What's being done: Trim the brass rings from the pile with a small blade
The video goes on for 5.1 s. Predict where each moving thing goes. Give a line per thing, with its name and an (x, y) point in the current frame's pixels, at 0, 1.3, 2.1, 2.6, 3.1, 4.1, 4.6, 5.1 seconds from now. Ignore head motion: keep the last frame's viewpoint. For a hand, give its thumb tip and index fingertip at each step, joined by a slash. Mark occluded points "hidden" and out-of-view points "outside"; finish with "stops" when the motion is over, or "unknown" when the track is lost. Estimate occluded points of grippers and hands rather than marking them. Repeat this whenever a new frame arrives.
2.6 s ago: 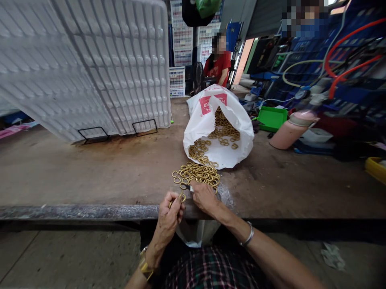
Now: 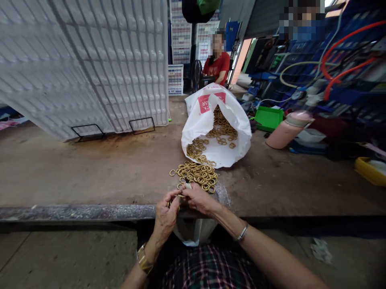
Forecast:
small blade with white handle: (188, 186) (187, 200) (184, 193) (180, 189) (182, 193) (204, 196) (204, 196) (198, 205)
handful of brass rings: (169, 205) (178, 212) (178, 244) hidden hidden hidden hidden hidden
brass ring: hidden (181, 185) (181, 185) (181, 185) (181, 185) (191, 199) stops
left hand: (180, 196)/(182, 193) (180, 198)/(180, 205) (185, 231)/(182, 235) unknown
right hand: (182, 194)/(181, 193) (190, 202)/(185, 203) (190, 196)/(184, 190) (185, 191)/(183, 186) (188, 195)/(182, 190) (197, 196)/(201, 205) (198, 196)/(199, 202) (201, 207)/(196, 207)

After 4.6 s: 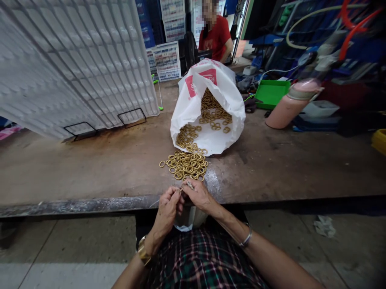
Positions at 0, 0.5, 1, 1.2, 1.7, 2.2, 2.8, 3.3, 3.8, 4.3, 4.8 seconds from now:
small blade with white handle: (189, 185) (185, 194) (184, 189) (184, 187) (176, 182) (184, 180) (184, 182) (183, 183) (183, 182) (180, 192) (208, 178)
brass ring: (181, 190) (180, 191) (179, 196) (181, 199) (168, 204) (167, 197) hidden hidden hidden hidden hidden
brass ring: hidden hidden hidden hidden hidden (178, 180) (174, 188) (173, 191) (172, 190) (172, 189) hidden
left hand: (180, 190)/(182, 197) (177, 190)/(178, 196) (177, 196)/(179, 205) (176, 201)/(180, 209) (165, 197)/(167, 198) (164, 186)/(165, 184) (170, 189)/(170, 190) (172, 189)/(175, 194) (169, 189)/(172, 195) (169, 191)/(171, 199) (163, 188)/(164, 193)
right hand: (183, 186)/(184, 192) (187, 196)/(183, 196) (189, 194)/(183, 191) (190, 191)/(183, 186) (182, 183)/(178, 179) (178, 180)/(178, 184) (176, 187)/(179, 191) (175, 185)/(178, 190) (176, 182)/(174, 188) (184, 194)/(179, 191) (204, 179)/(205, 176)

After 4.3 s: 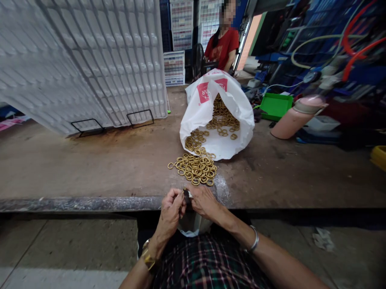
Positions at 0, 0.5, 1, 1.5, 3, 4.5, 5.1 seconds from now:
small blade with white handle: (189, 194) (217, 182) (213, 181) (203, 185) (193, 197) (197, 192) (196, 188)
bunch of brass rings: hidden (175, 206) (179, 206) (182, 203) (186, 198) stops
left hand: (182, 192)/(183, 201) (177, 189)/(177, 195) (182, 194)/(180, 195) (191, 200)/(194, 192) (188, 195)/(186, 202) (188, 192)/(187, 194) (188, 193)/(189, 200)
right hand: (193, 197)/(188, 194) (214, 182)/(214, 180) (214, 184)/(211, 179) (198, 189)/(196, 187) (198, 200)/(192, 198) (192, 193)/(191, 197) (188, 188)/(192, 199)

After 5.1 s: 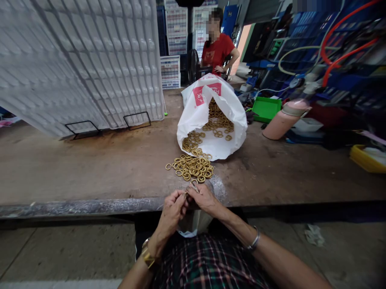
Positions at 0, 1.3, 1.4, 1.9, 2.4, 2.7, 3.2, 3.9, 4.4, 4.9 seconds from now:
small blade with white handle: (194, 188) (192, 183) (190, 180) (188, 178) (195, 179) (196, 179) (197, 181) (192, 191) (195, 185) (195, 183)
bunch of brass rings: (185, 197) (174, 212) (173, 211) (172, 207) hidden hidden hidden hidden hidden (175, 205)
brass ring: hidden hidden hidden hidden (186, 186) (187, 188) (188, 187) (189, 188) (192, 195) hidden
left hand: (187, 193)/(188, 200) (176, 194)/(178, 202) (175, 193)/(177, 201) (173, 193)/(173, 195) (185, 191)/(189, 184) (186, 189)/(190, 190) (189, 187)/(188, 193) (189, 188)/(188, 194) (189, 196)/(187, 203) (179, 192)/(180, 189)
right hand: (187, 188)/(191, 198) (196, 187)/(190, 181) (193, 183)/(189, 176) (193, 180)/(189, 177) (189, 182)/(189, 184) (189, 182)/(188, 186) (189, 183)/(192, 189) (194, 194)/(189, 193) (200, 189)/(194, 185) (196, 186)/(193, 181)

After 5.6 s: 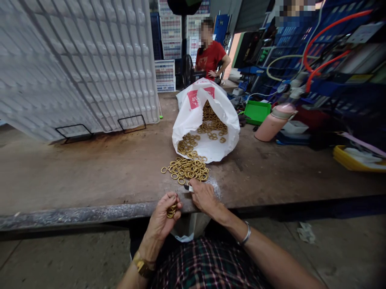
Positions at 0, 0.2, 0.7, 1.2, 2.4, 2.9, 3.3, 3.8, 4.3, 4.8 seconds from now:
small blade with white handle: (189, 188) (190, 188) (193, 187) (190, 189) (189, 195) (189, 187) (191, 188) (190, 184) (185, 195) (186, 196)
bunch of brass rings: (172, 211) (173, 212) (176, 211) (173, 203) hidden hidden hidden (175, 209) (175, 209) hidden
left hand: (178, 197)/(175, 196) (179, 195)/(177, 196) (179, 193)/(180, 195) (185, 195)/(185, 201) (186, 189)/(185, 195) (186, 194)/(186, 199) (183, 192)/(183, 199) (179, 192)/(178, 198) stops
right hand: (194, 190)/(191, 186) (195, 190)/(191, 187) (183, 188)/(186, 193) (183, 188)/(187, 195) (195, 197)/(187, 193) (195, 191)/(188, 186) (183, 186)/(184, 193) (181, 186)/(187, 194) (187, 199)/(181, 196) (189, 198)/(183, 195)

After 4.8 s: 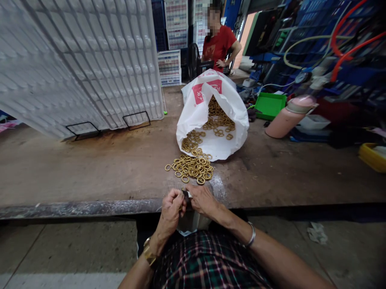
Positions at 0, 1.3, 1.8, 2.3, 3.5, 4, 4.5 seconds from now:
small blade with white handle: (189, 194) (190, 194) (198, 192) (198, 196) (197, 192) (187, 190) (188, 189)
brass ring: (168, 168) (168, 168) (168, 168) (168, 168) (170, 178) (178, 190) (180, 190)
left hand: (182, 193)/(182, 200) (194, 226)/(192, 232) (187, 202)/(189, 203) (197, 226)/(198, 230) (171, 177)/(169, 182) (180, 193)/(179, 196) (182, 194)/(182, 197)
right hand: (192, 196)/(186, 193) (194, 198)/(188, 193) (194, 192)/(190, 193) (196, 196)/(190, 195) (195, 193)/(189, 188) (182, 190)/(180, 193) (180, 188)/(183, 194)

